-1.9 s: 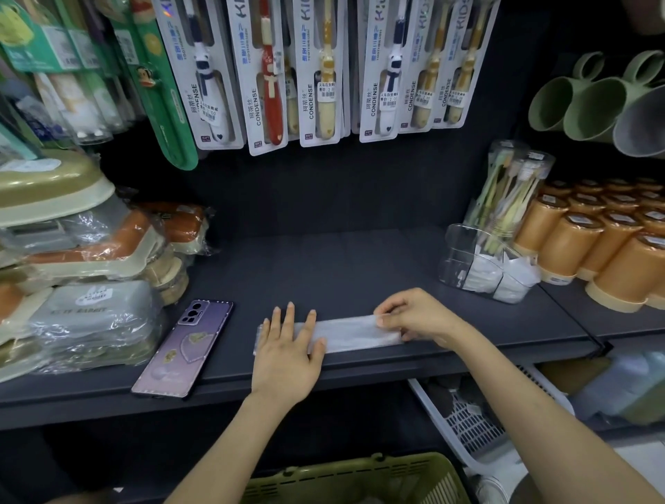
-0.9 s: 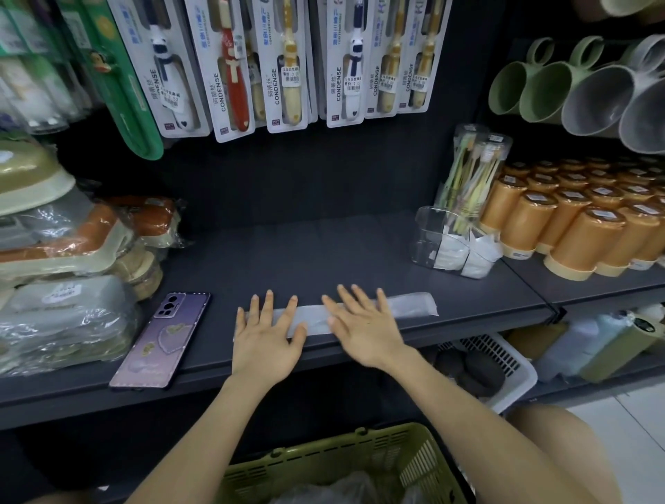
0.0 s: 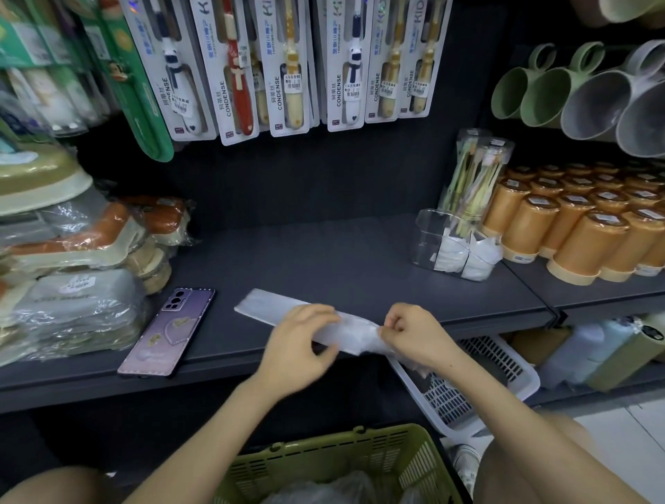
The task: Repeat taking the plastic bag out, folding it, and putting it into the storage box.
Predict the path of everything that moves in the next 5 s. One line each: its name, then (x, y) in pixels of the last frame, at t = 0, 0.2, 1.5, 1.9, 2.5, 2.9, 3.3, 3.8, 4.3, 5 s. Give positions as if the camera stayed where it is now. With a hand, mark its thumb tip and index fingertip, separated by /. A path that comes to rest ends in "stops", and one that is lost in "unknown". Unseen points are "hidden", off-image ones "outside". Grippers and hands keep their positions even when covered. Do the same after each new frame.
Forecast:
translucent white plastic bag: (341, 328) (337, 332) (306, 315) (315, 321) (335, 314) (323, 312) (341, 312) (338, 309) (328, 303) (330, 297)
left hand: (338, 343)/(339, 318) (352, 358)/(353, 309) (290, 291)/(287, 283) (298, 289)/(296, 278) (326, 306)/(321, 283) (303, 292)/(300, 271) (328, 309)/(331, 285) (318, 306)/(326, 283) (321, 305)/(322, 287) (327, 305)/(328, 294)
right hand: (383, 329)/(389, 334) (375, 327)/(374, 323) (334, 325)/(332, 321) (354, 325)/(343, 315) (347, 312)/(342, 302) (355, 316)/(347, 294) (368, 318)/(361, 288) (364, 290)/(369, 311) (365, 299)/(359, 299) (339, 295)/(332, 293)

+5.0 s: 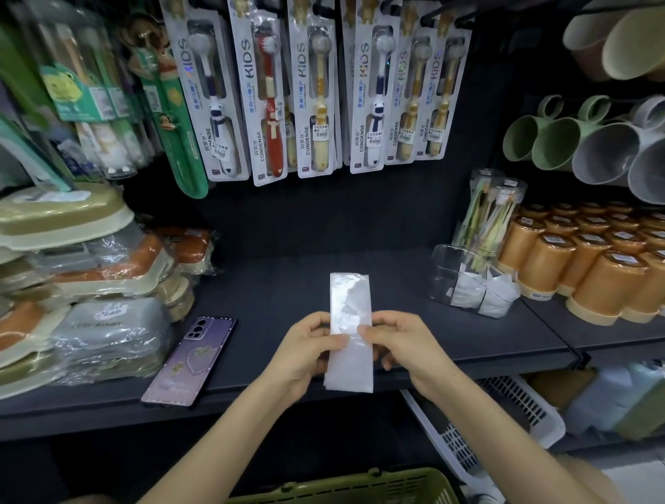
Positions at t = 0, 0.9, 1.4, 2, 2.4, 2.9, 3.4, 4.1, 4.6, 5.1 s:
translucent white plastic bag: (350, 330) (370, 339) (413, 309) (449, 298) (490, 258) (474, 279) (469, 288) (470, 306) stops
clear plastic storage box: (472, 282) (472, 282) (472, 282) (472, 282) (472, 282) (472, 281) (467, 288) (466, 304) stops
left hand: (347, 339)/(348, 327) (367, 334)/(363, 315) (400, 328)/(393, 326) (431, 312)/(421, 314) (452, 264)/(426, 247) (459, 282)/(444, 247) (453, 308)/(435, 256) (456, 328)/(442, 269) stops
right hand: (359, 329)/(352, 327) (392, 314)/(378, 295) (424, 283)/(418, 278) (459, 301)/(464, 311) (501, 259)/(502, 265) (480, 274)/(490, 282) (475, 290)/(481, 276) (456, 315)/(466, 307) (472, 301)/(456, 291) (455, 326)/(464, 301)

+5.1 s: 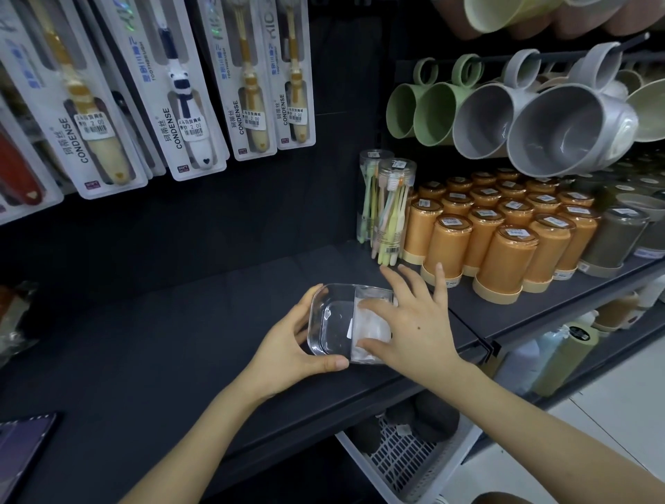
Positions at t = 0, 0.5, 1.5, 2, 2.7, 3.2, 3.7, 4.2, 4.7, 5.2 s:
translucent white plastic bag: (370, 326) (370, 324) (374, 308) (370, 312) hidden hidden hidden hidden hidden hidden
translucent white plastic bag: hidden hidden hidden hidden outside outside outside outside outside (150, 483)
clear plastic storage box: (366, 325) (366, 323) (371, 304) (371, 296) stops
left hand: (351, 364)/(332, 287) (353, 362)/(335, 286) (351, 320)/(338, 272) (272, 361)/(252, 321) (132, 498)/(133, 448) outside/(134, 490) outside/(141, 469) outside outside (78, 433)/(83, 450)
right hand: (360, 348)/(367, 314) (355, 325)/(362, 320) (382, 313)/(389, 301) (346, 453)/(344, 458) outside outside (160, 442)/(159, 466) outside/(116, 481) (143, 384)/(191, 391) (175, 357)/(207, 373)

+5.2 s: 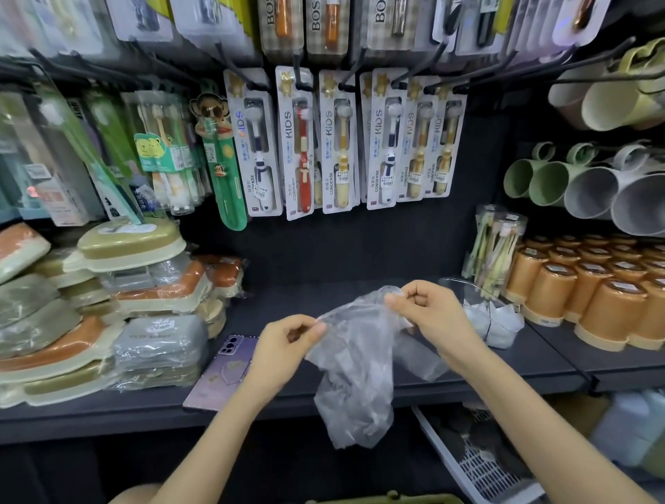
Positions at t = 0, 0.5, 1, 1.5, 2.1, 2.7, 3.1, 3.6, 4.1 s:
translucent white plastic bag: (359, 358) (337, 395) (326, 389) (302, 374) (288, 343) (329, 328) (342, 328) (344, 333) (348, 329)
left hand: (324, 325)/(327, 333) (304, 362)/(307, 322) (332, 304)/(334, 308) (266, 283)/(269, 288) (212, 276)/(216, 282) (279, 281)/(282, 297) (308, 317)/(302, 349) (278, 329)/(280, 330) (275, 343)/(278, 345)
right hand: (382, 296)/(395, 309) (380, 321)/(390, 320) (368, 316)/(371, 324) (352, 354)/(361, 363) (381, 324)/(400, 348) (357, 369)/(364, 342) (369, 362)/(374, 363) (406, 361)/(408, 348) (427, 327)/(416, 328)

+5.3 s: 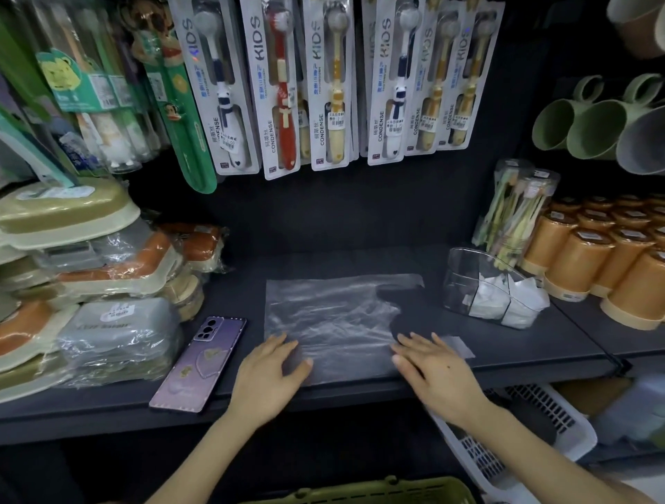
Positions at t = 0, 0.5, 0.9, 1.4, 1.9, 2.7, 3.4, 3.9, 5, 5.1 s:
translucent white plastic bag: (335, 327) (323, 330) (326, 338) (338, 340) (340, 337) (346, 356) (343, 344) (346, 350) (353, 350) (361, 352)
left hand: (315, 355)/(299, 331) (307, 307)/(282, 285) (308, 309)/(281, 285) (302, 290)/(278, 281) (310, 294)/(297, 272) (283, 379)/(296, 369) (278, 320)/(272, 346) (300, 331)/(297, 328) (322, 353)/(314, 312) (322, 352)/(314, 312)
right hand: (398, 356)/(384, 344) (336, 321)/(340, 303) (313, 293)/(321, 278) (376, 287)/(382, 273) (369, 284)/(371, 280) (375, 365)/(379, 375) (370, 319)/(380, 327) (366, 325)/(377, 336) (372, 369)/(364, 328) (412, 364)/(400, 321)

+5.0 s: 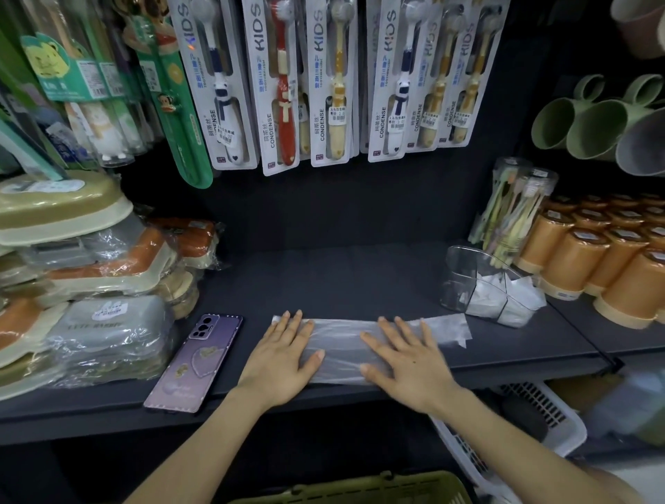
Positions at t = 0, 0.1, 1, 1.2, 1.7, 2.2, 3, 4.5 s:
translucent white plastic bag: (351, 349) (359, 351) (371, 347) (366, 354) (362, 351) (364, 352) (362, 346) (372, 352)
left hand: (321, 353)/(311, 310) (320, 352)/(311, 310) (314, 373)/(311, 365) (304, 372)/(301, 365) (298, 330)/(295, 347) (293, 329)/(281, 353) (321, 339)/(314, 329) (338, 357)/(326, 316)
right hand: (370, 369)/(362, 327) (411, 364)/(398, 319) (379, 361)/(376, 368) (382, 350)/(383, 365) (372, 339)/(382, 344) (376, 345)/(386, 353) (370, 332)/(381, 341) (405, 355)/(391, 325)

